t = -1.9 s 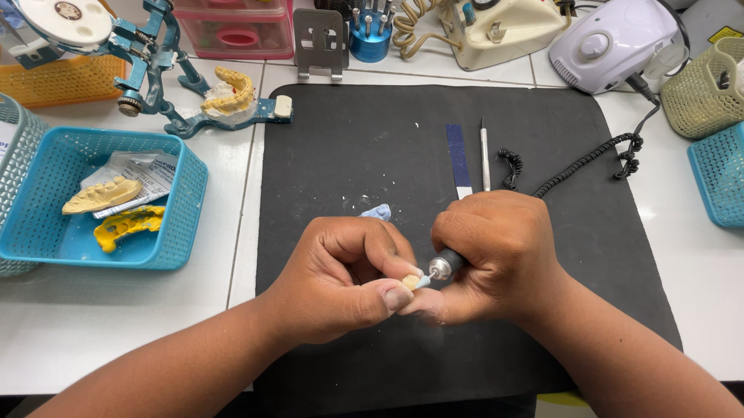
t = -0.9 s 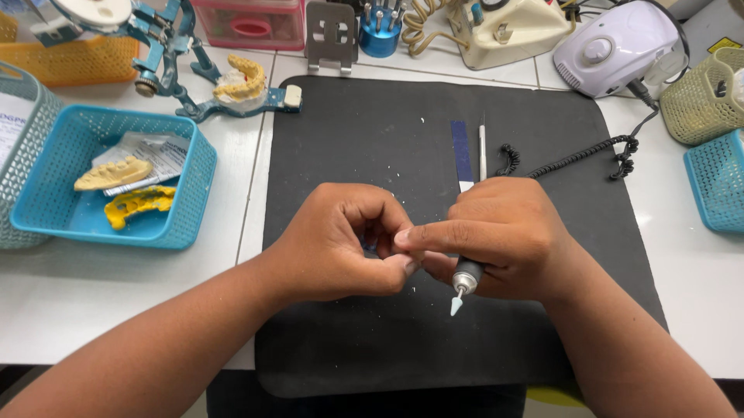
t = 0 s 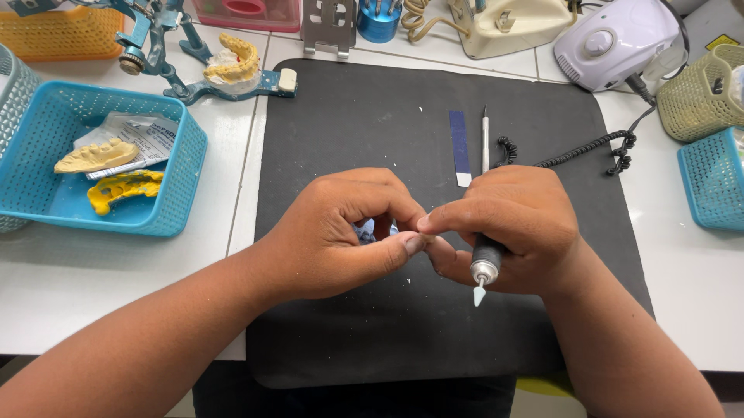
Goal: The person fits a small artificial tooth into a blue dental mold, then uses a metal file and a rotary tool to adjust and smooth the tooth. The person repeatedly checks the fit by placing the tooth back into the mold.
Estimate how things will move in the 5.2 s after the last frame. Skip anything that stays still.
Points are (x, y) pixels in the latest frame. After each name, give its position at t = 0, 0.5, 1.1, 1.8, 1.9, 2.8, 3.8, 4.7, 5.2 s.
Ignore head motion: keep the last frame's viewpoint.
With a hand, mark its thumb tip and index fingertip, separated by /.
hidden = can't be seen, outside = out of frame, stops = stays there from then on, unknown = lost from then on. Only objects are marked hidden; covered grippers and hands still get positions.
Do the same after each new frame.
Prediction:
small artificial tooth: hidden (431, 241) (426, 236) (418, 247) (416, 250) (410, 259) (409, 254) (406, 260) (407, 260)
black rotary tool handpiece: (488, 254) (498, 262) (489, 265) (493, 246) (489, 229) (469, 238) (462, 232) (459, 240) (455, 239)
left hand: (417, 245)/(420, 241) (420, 244)/(432, 236) (420, 251)/(422, 235) (419, 264)/(413, 240) (416, 267)/(409, 245) (416, 272)/(394, 258) (412, 270)/(394, 249) (410, 277)/(388, 260) (411, 275)/(383, 262)
right hand: (425, 241)/(429, 223) (432, 241)/(433, 223) (418, 241)/(436, 224) (434, 255)/(458, 227) (433, 275)/(474, 225) (411, 288)/(475, 236) (403, 281)/(472, 234) (402, 292)/(473, 242) (401, 292)/(473, 243)

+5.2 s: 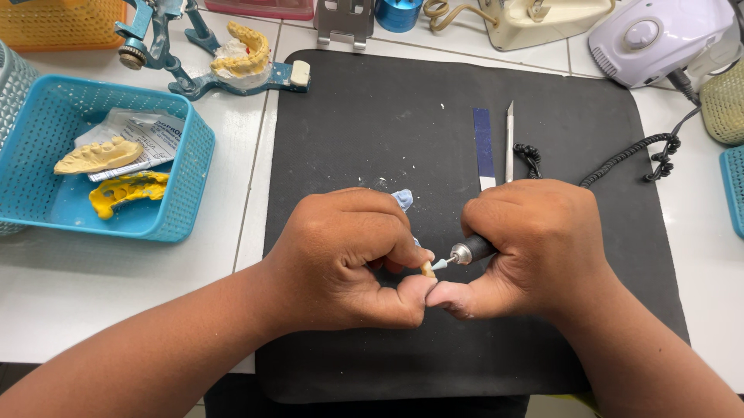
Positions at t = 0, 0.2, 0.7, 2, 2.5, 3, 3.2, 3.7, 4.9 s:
right hand: (419, 302)/(497, 250) (421, 302)/(495, 250) (420, 299)/(500, 252) (421, 303)/(504, 254) (418, 305)/(502, 255) (420, 308)/(513, 261) (418, 309)/(510, 258) (420, 303)/(506, 256) (422, 309)/(498, 257)

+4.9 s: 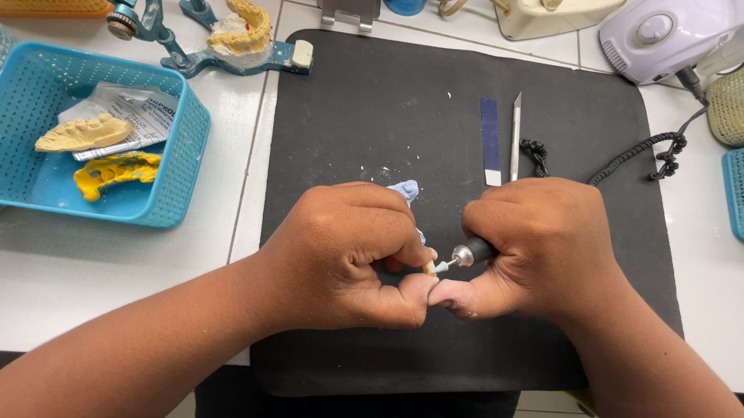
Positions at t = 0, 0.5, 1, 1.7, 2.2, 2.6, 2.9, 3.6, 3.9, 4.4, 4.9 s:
small artificial tooth: (430, 268) (429, 268) (433, 276) (429, 270) (424, 271) (423, 269) (424, 268) (423, 267) (422, 267) (422, 267) (397, 177)
black rotary tool handpiece: (480, 248) (482, 243) (480, 247) (479, 252) (475, 249) (473, 251) (474, 248) (472, 250) (472, 250) (472, 246) (511, 126)
left hand: (434, 286)/(412, 270) (431, 284)/(413, 269) (429, 291)/(414, 275) (428, 289)/(412, 273) (427, 287)/(409, 275) (422, 287)/(408, 269) (422, 289)/(405, 270) (425, 287)/(407, 272) (421, 287)/(406, 272) (422, 284)/(405, 266) (399, 188)/(380, 184)
right hand: (423, 303)/(501, 251) (421, 300)/(503, 245) (421, 303)/(502, 248) (426, 306)/(513, 256) (417, 299)/(505, 250) (419, 301)/(506, 249) (417, 302)/(497, 246) (421, 301)/(504, 250) (420, 302)/(502, 249) (420, 299)/(503, 249) (506, 133)/(518, 126)

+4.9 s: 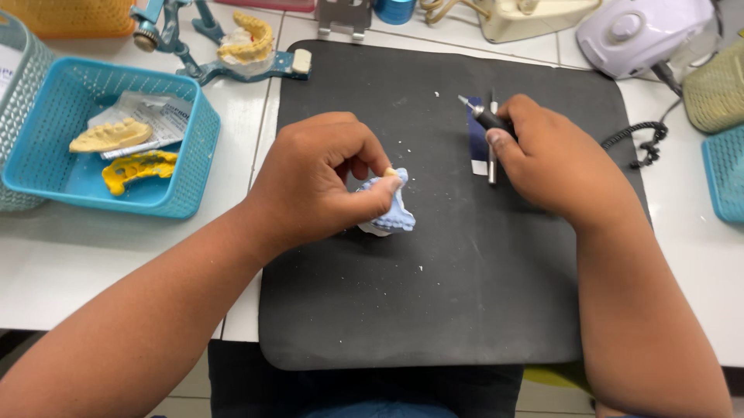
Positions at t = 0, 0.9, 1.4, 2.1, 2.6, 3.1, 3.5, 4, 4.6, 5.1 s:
small artificial tooth: (391, 173) (407, 187) (410, 187) (414, 192) (421, 181) (440, 201) (432, 221) (430, 221) (424, 228) (430, 249)
black rotary tool handpiece: (498, 127) (453, 172) stops
blue dental mold: (389, 209) (389, 209) (389, 209) (389, 209) (389, 209) (400, 215) (404, 236) (408, 239) (403, 254) (408, 254)
left hand: (393, 183)/(375, 180) (407, 201)/(397, 188) (401, 193)/(397, 194) (404, 204)/(406, 192) (392, 222)/(388, 157) (408, 255)/(416, 192) (411, 273)/(422, 218) (403, 267)/(418, 219) (405, 306)/(428, 249) (422, 279)/(421, 238)
right hand: (493, 133)/(504, 127) (413, 204)/(419, 169) (412, 193)/(412, 172) (412, 192)/(426, 178) (423, 184)/(433, 166) (438, 211)/(449, 190) (432, 220)/(442, 206) (431, 229)/(439, 218) (458, 248)/(440, 221) (446, 262)/(445, 236)

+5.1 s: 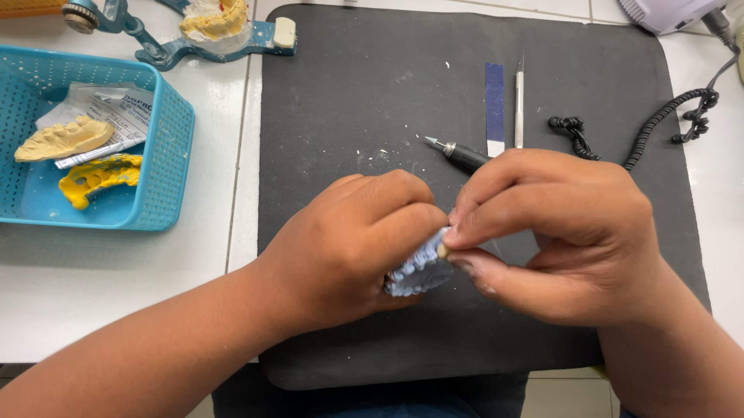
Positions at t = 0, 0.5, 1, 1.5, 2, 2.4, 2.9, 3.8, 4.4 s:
small artificial tooth: (443, 248) (443, 279) (442, 267) (432, 233) (462, 234) (453, 237) (428, 233) (441, 260) (432, 247)
blue dental mold: (420, 268) (455, 266) (434, 267) (412, 266) (412, 262) (414, 263) (411, 264) (413, 273) (413, 282)
left hand: (434, 280)/(432, 236) (443, 244)/(427, 249) (430, 245)/(418, 239) (422, 309)/(425, 236) (419, 309)/(417, 245) (422, 311)/(422, 244) (420, 311)/(423, 243) (438, 267)/(421, 233) (435, 326)/(432, 243)
right hand: (462, 262)/(461, 235) (463, 292)/(466, 252) (462, 285)/(467, 247) (435, 241)/(443, 217) (481, 257)/(472, 225) (474, 257)/(469, 223) (439, 246)/(449, 224) (447, 271)/(451, 241) (447, 275)/(458, 231)

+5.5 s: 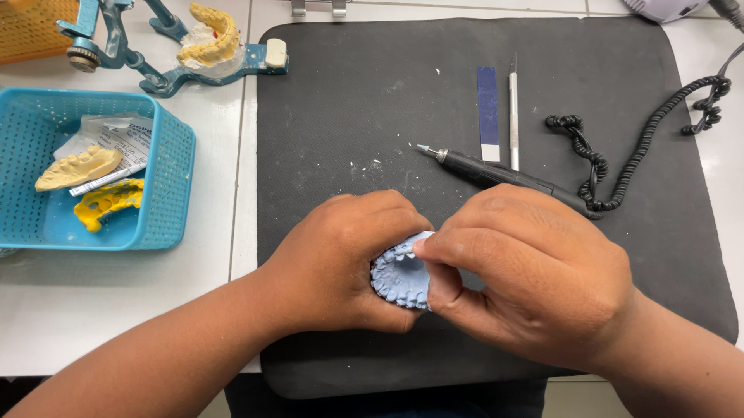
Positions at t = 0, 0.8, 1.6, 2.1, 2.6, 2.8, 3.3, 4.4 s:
small artificial tooth: hidden (406, 227) (412, 206) (412, 206) (412, 206) hidden hidden (410, 210)
blue dental mold: (401, 273) (398, 257) stops
blue and red articulating paper strip: (488, 114) (488, 114) (488, 114) (487, 72) (497, 50) (499, 58) (448, 139) (393, 215)
left hand: (414, 311)/(427, 245) (419, 299)/(422, 218) (364, 137)/(369, 116) (382, 106)/(364, 104) (400, 93)/(387, 84) (453, 179)/(430, 132) (409, 165)/(406, 164) (389, 257)/(383, 267)
right hand: (423, 254)/(428, 241) (431, 234)/(425, 213) (519, 70)/(518, 61) (467, 86)/(499, 77) (507, 63)/(520, 64) (508, 60)/(503, 73) (465, 118)/(450, 126) (417, 190)/(418, 172)

